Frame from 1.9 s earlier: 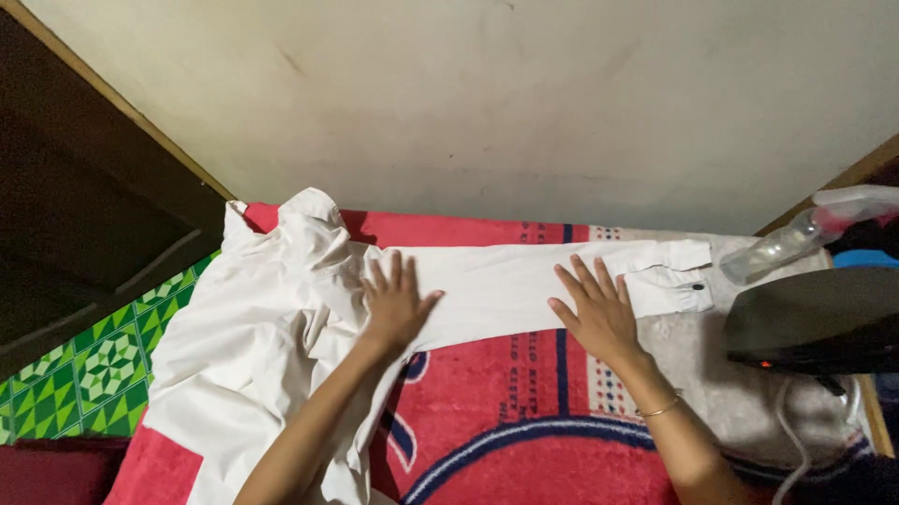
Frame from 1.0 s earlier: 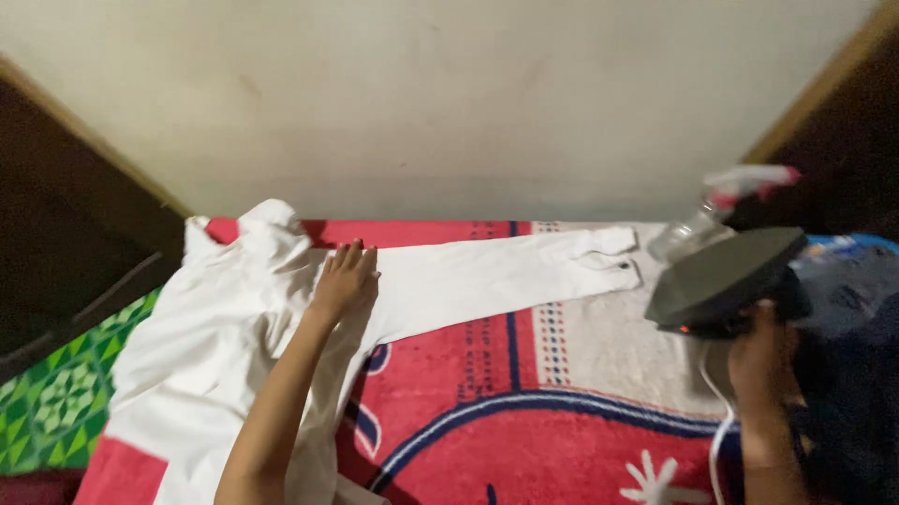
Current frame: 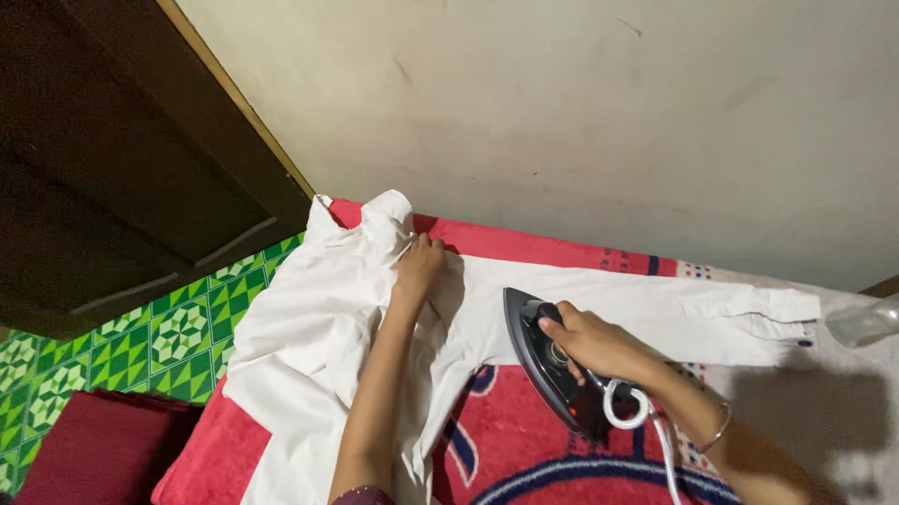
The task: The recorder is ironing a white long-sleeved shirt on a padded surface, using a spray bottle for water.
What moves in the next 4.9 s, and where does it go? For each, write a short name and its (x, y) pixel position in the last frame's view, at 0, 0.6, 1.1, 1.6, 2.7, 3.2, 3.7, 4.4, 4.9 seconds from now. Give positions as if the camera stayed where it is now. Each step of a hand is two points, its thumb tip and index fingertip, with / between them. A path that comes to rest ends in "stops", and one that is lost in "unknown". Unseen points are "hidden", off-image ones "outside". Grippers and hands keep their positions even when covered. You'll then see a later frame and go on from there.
black clothes iron: (559, 365) (490, 310) (491, 312) (497, 319) (472, 283) (497, 316) (490, 296) (516, 293) (533, 298)
left hand: (437, 252)/(435, 247) (412, 252)/(429, 222) (423, 263)/(432, 241) (420, 260)/(430, 245) (422, 265)/(421, 266) (425, 270)/(425, 269) (427, 260)/(427, 253) (458, 281)/(446, 255) (473, 283)/(453, 253)
right hand: (544, 321)/(563, 337) (461, 261)/(481, 276) (463, 262)/(474, 287) (470, 267)/(489, 304) (456, 226)/(457, 250) (481, 267)/(486, 292) (474, 238)/(478, 266) (500, 232)/(503, 260) (517, 237)/(521, 266)

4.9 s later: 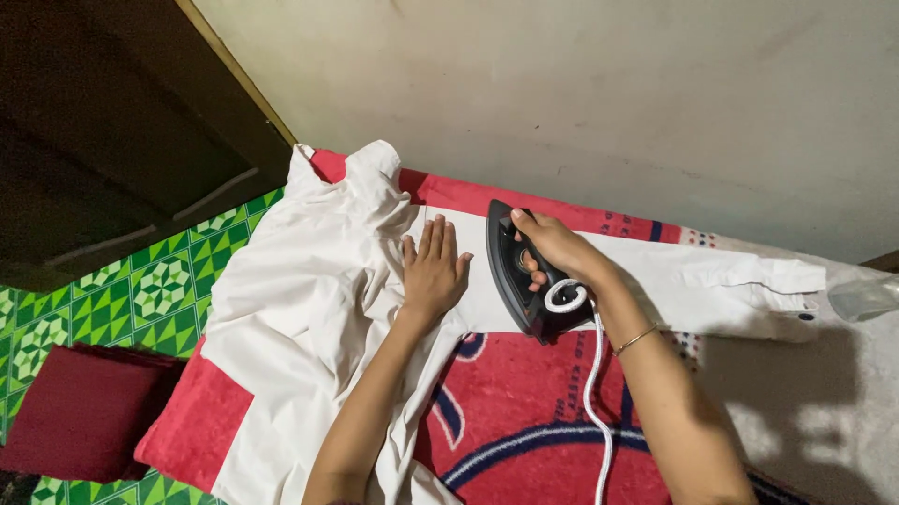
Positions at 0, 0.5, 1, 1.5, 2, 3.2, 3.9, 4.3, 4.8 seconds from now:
black clothes iron: (531, 274) (537, 275) (545, 272) (554, 268) (545, 279) (525, 307) (523, 289) (520, 277) (521, 277)
clear spray bottle with pink nozzle: (865, 297) (865, 297) (865, 297) (865, 297) (865, 297) (860, 363) (750, 381) (803, 418) (811, 455)
left hand: (467, 255)/(446, 223) (468, 254)/(447, 223) (467, 253)/(446, 222) (465, 254)/(446, 223) (476, 239)/(465, 234) (518, 250)/(526, 264) (526, 227)/(532, 246) (521, 214)/(532, 234) (521, 215)/(531, 235)
right hand: (517, 207)/(520, 239) (525, 209)/(526, 241) (537, 204)/(536, 236) (546, 199)/(543, 231) (555, 213)/(556, 236) (825, 334)/(820, 265) (695, 354)/(686, 329) (751, 384)/(741, 337) (761, 428)/(750, 394)

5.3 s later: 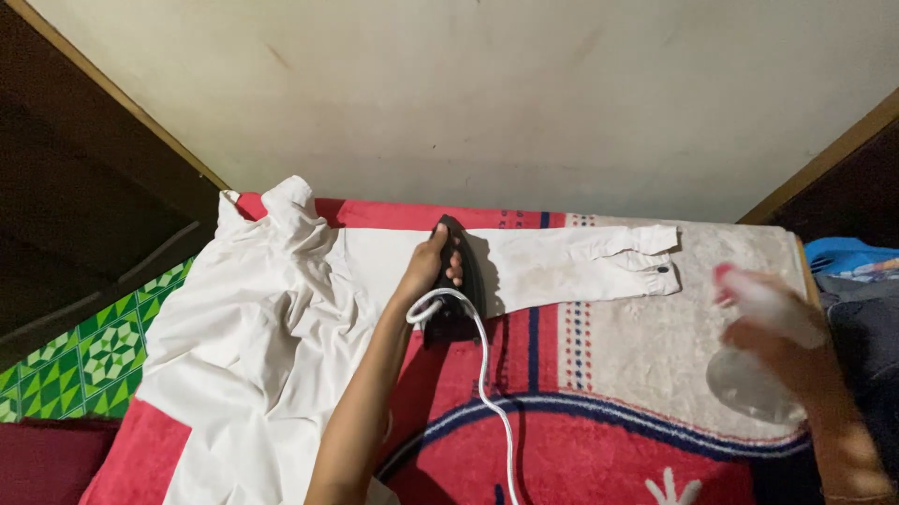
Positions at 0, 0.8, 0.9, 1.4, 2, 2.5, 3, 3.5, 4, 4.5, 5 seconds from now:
black clothes iron: (452, 283) (484, 288) (488, 288) (501, 289) (502, 291) (505, 285) (504, 286) (504, 289) (502, 290) (502, 293) (514, 292)
clear spray bottle with pink nozzle: (761, 353) (766, 281) (767, 276) stops
left hand: (443, 224)/(458, 245) (477, 229)/(492, 251) (483, 230)/(497, 252) (502, 231)/(515, 254) (503, 238)/(515, 259) (505, 233)/(517, 256) (504, 234)/(516, 258) (503, 236)/(516, 258) (503, 236)/(515, 258) (504, 237)/(516, 259) (515, 236)/(527, 260)
right hand: (723, 311)/(721, 295) (770, 239)/(829, 219) (773, 243)/(873, 219) (644, 279)/(656, 256) (665, 240)/(676, 244) (644, 246)/(663, 236) (648, 278)/(671, 251) (644, 283)/(655, 273) (673, 290)/(659, 277) (664, 268)/(667, 271) (660, 233)/(666, 228)

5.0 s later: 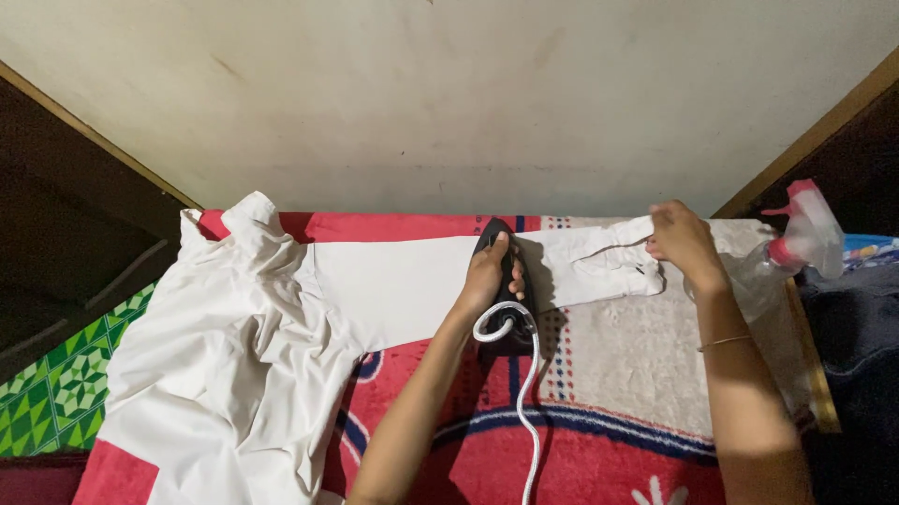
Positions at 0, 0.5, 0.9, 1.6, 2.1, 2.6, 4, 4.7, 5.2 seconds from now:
black clothes iron: (504, 288) (518, 272) (518, 279) (461, 291) (434, 293) (520, 284) (456, 293) (544, 280) (440, 289)
left hand: (502, 232)/(516, 255) (520, 214)/(529, 241) (521, 224)/(532, 262) (484, 282)/(468, 279) (466, 279)/(435, 270) (561, 280)/(524, 262) (487, 283)/(453, 268) (585, 276)/(543, 263) (469, 283)/(433, 275)
right hand: (648, 220)/(654, 214) (646, 222)/(643, 229) (636, 250)/(640, 246) (621, 264)/(621, 243) (641, 264)/(647, 245) (652, 266)/(651, 244) (659, 279)/(641, 268) stops

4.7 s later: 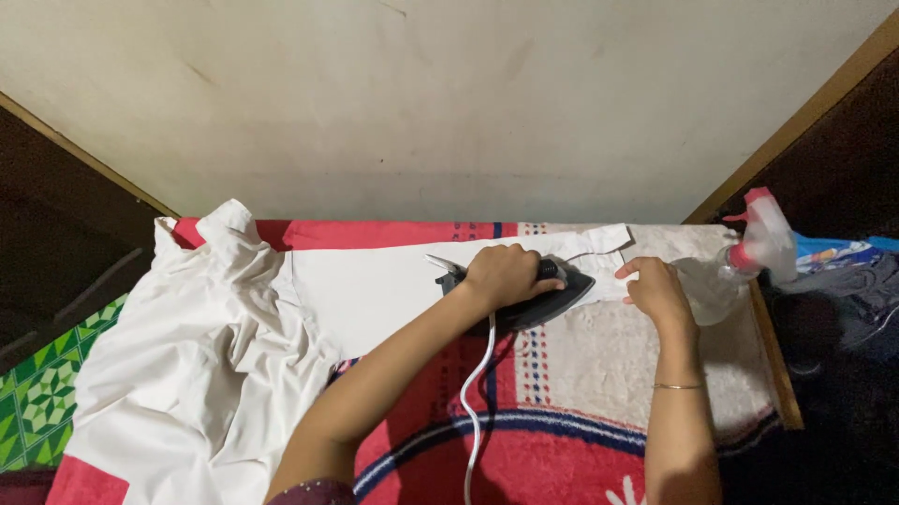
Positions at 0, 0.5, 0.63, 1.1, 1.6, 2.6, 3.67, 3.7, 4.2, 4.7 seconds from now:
black clothes iron: (523, 290) (418, 302) (414, 305) (452, 303) (498, 295) (536, 295) (397, 306) (399, 305) (458, 275) (520, 260)
left hand: (562, 287)/(521, 274) (446, 295)/(411, 288) (440, 298)/(405, 291) (483, 295)/(451, 279) (536, 290)/(500, 276) (581, 288)/(551, 269) (426, 285)/(384, 287) (428, 284)/(386, 286) (494, 260)/(455, 257) (558, 249)/(519, 240)
right hand: (636, 285)/(621, 275) (639, 286)/(621, 276) (637, 286)/(622, 275) (638, 281)/(622, 278) (624, 287)/(621, 252) (640, 267)/(629, 263) (599, 241)/(606, 230) (599, 240)/(604, 233) (606, 252)/(608, 241) (610, 253)/(612, 238)

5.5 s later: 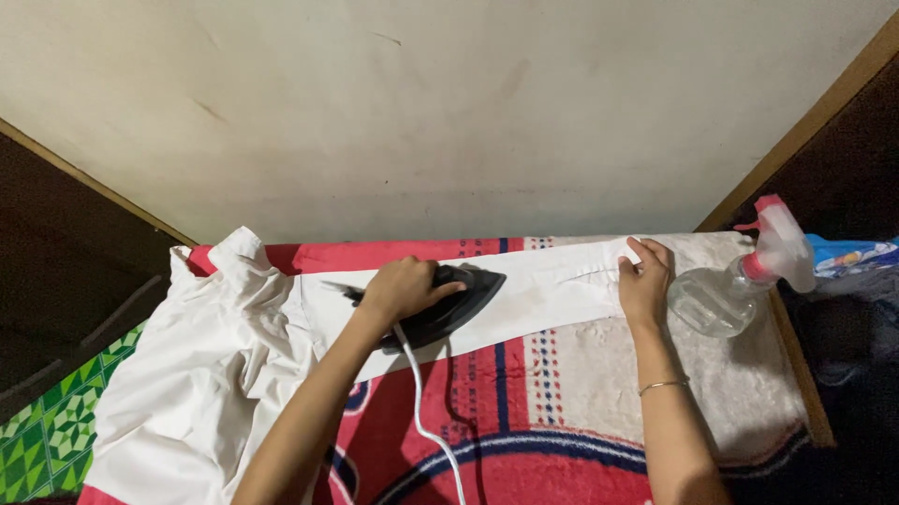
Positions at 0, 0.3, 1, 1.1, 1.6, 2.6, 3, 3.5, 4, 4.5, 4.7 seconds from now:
black clothes iron: (438, 302) (486, 283) (508, 267) (490, 272) (399, 299) (399, 328) (454, 317) (480, 311) (409, 318) (465, 313) (469, 313)
left hand: (462, 286)/(424, 284) (520, 266)/(479, 264) (549, 251)/(509, 246) (525, 254)/(485, 251) (423, 274)/(383, 277) (425, 326)/(388, 314) (485, 314)/(439, 303) (512, 306)/(471, 295) (436, 310)/(398, 304) (496, 310)/(452, 302) (503, 309)/(457, 300)

